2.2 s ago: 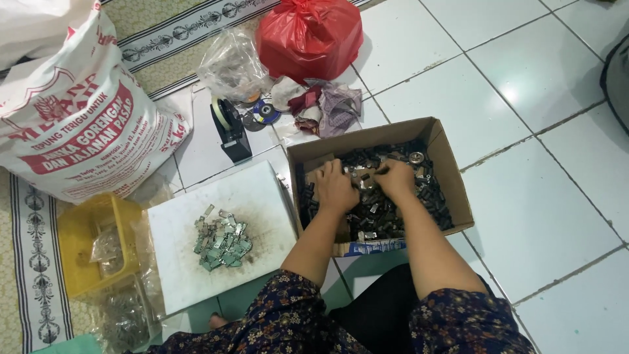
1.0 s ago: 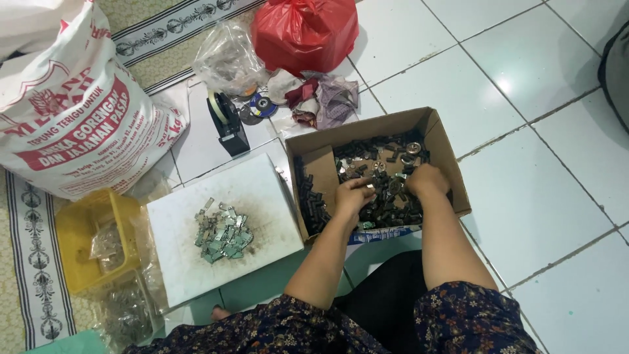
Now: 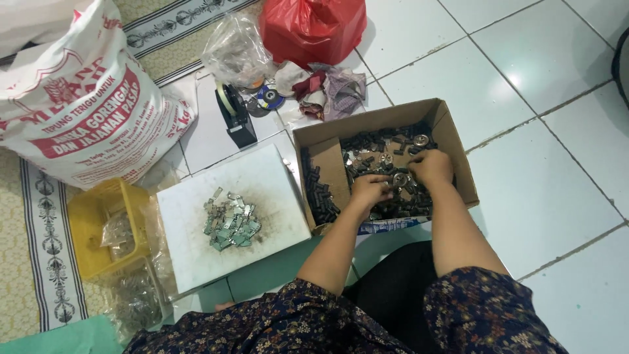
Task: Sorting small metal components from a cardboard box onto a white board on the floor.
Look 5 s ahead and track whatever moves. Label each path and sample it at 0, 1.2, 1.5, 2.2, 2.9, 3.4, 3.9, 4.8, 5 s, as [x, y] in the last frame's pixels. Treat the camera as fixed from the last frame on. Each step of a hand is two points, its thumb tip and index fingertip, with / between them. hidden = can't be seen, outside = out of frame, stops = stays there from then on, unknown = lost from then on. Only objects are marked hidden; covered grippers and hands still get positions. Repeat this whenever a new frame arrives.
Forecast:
bunch of small shiny metal plates: [386, 184] [363, 206] [353, 214] [353, 203] [278, 215] [242, 219] hidden hidden hidden
left hand: [387, 189]/[389, 178] [369, 193]/[364, 189] [362, 213]/[353, 199] [365, 205]/[352, 194] [283, 220]/[274, 206] [220, 225]/[217, 210] [273, 220]/[269, 205] [379, 189]/[377, 187] [380, 183]/[376, 180]
right hand: [413, 166]/[413, 163] [424, 187]/[419, 178] [415, 184]/[419, 176] [401, 180]/[416, 157] [290, 220]/[292, 204] [259, 218]/[255, 202] [362, 182]/[363, 171] [425, 172]/[424, 167] [425, 171]/[418, 167]

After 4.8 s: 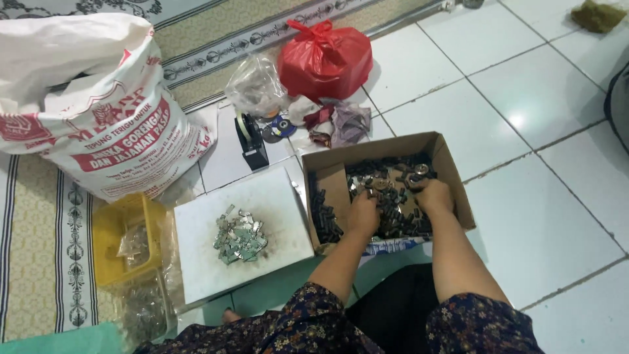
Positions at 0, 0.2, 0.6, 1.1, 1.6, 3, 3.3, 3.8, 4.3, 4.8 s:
right hand: [419, 191]/[418, 187] [419, 190]/[412, 186] [414, 192]/[415, 189] [408, 194]/[403, 188] [406, 204]/[403, 194] [406, 205]/[402, 197] [402, 207]/[397, 193] [411, 205]/[412, 199] [398, 200]/[399, 196] [417, 203]/[422, 201]

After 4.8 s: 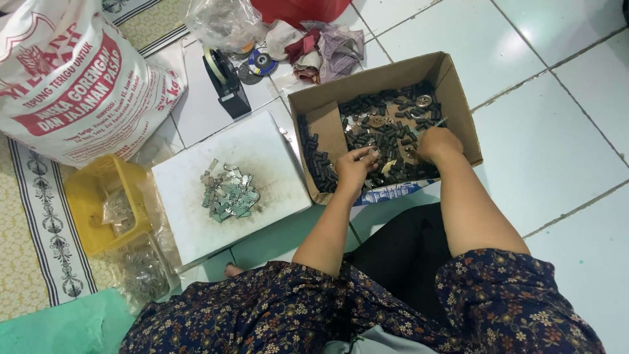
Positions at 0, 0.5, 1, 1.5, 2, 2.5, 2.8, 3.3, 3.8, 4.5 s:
bunch of small shiny metal plates: [372, 155] [377, 157] [365, 154] [336, 178] [281, 213] [242, 193] [239, 186] hidden hidden hidden
left hand: [376, 154]/[371, 149] [377, 154]/[371, 145] [371, 158]/[363, 141] [342, 180]/[332, 166] [281, 218]/[275, 205] [227, 199]/[229, 189] [231, 196]/[215, 177] [229, 203]/[220, 183] [324, 169]/[328, 162] [340, 157]/[344, 148]
right hand: [422, 151]/[427, 148] [421, 147]/[423, 146] [417, 160]/[423, 154] [361, 167]/[364, 156] [290, 219]/[291, 205] [258, 197]/[261, 185] [247, 187]/[247, 177] [296, 187]/[291, 178] [404, 156]/[407, 149] [362, 135]/[353, 129]

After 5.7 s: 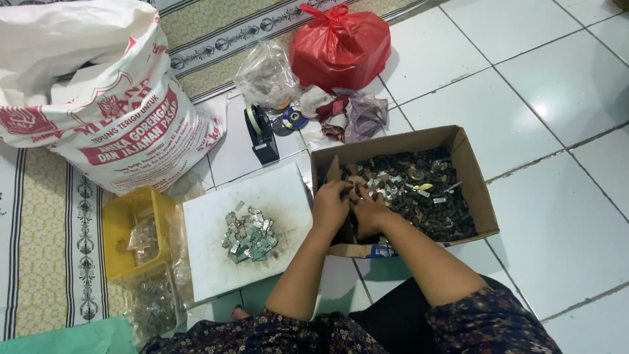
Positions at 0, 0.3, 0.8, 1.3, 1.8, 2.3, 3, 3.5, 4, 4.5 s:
bunch of small shiny metal plates: hidden hidden hidden hidden [389, 187] [388, 186] [375, 185] stops
left hand: [345, 198]/[351, 187] [345, 199]/[351, 189] [369, 197]/[371, 195] [377, 189]/[379, 190] [382, 194]/[382, 189] [386, 187]/[380, 183] [377, 186]/[375, 184] [376, 188]/[373, 183] stops
right hand: [359, 238]/[349, 207] [371, 222]/[365, 202] [437, 182]/[426, 170] [400, 195]/[395, 188] [402, 193]/[400, 186] [393, 187]/[395, 180] [397, 181]/[393, 176] [386, 188]/[387, 183] [400, 175]/[395, 170] [396, 180]/[395, 175]

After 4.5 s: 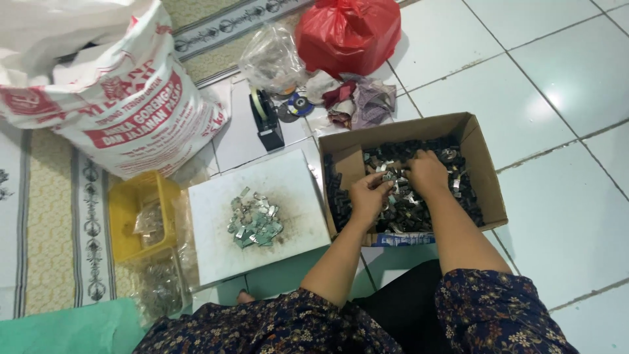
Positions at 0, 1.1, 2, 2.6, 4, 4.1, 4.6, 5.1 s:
bunch of small shiny metal plates: [385, 179] [337, 209] [264, 206] hidden hidden hidden hidden hidden
left hand: [391, 184]/[386, 174] [341, 219]/[332, 204] [260, 218]/[257, 204] [234, 222]/[225, 207] [385, 188]/[385, 186] [387, 188]/[387, 188] [387, 183]/[390, 175] [391, 186]/[389, 177]
right hand: [408, 174]/[408, 168] [348, 216]/[354, 201] [268, 213]/[272, 201] [297, 219]/[295, 208] [403, 183]/[404, 177] [404, 182]/[406, 178] [401, 178]/[406, 175] [408, 188]/[409, 181]

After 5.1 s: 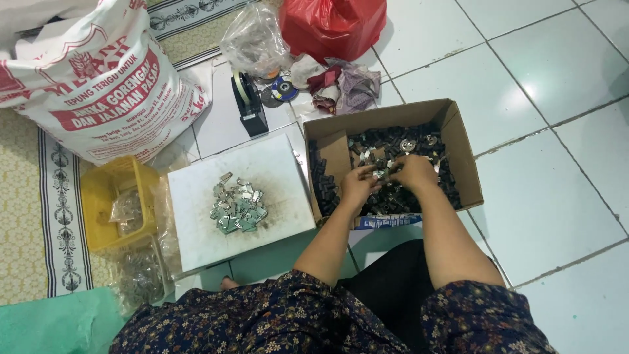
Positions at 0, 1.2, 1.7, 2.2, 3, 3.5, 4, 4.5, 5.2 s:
bunch of small shiny metal plates: [379, 173] [372, 175] [373, 173] [385, 164] [352, 166] [242, 192] [248, 193] hidden hidden
left hand: [376, 177]/[374, 168] [370, 176]/[371, 166] [373, 173]/[370, 164] [384, 164]/[377, 155] [356, 170]/[347, 162] [238, 206]/[230, 189] [238, 203]/[234, 190] [256, 204]/[257, 187] [398, 175]/[404, 170]
right hand: [393, 180]/[394, 172] [408, 168]/[412, 164] [401, 173]/[402, 168] [392, 162]/[394, 159] [361, 169]/[364, 163] [250, 199]/[254, 190] [272, 195]/[266, 186] [334, 184]/[330, 175] [419, 168]/[418, 157]

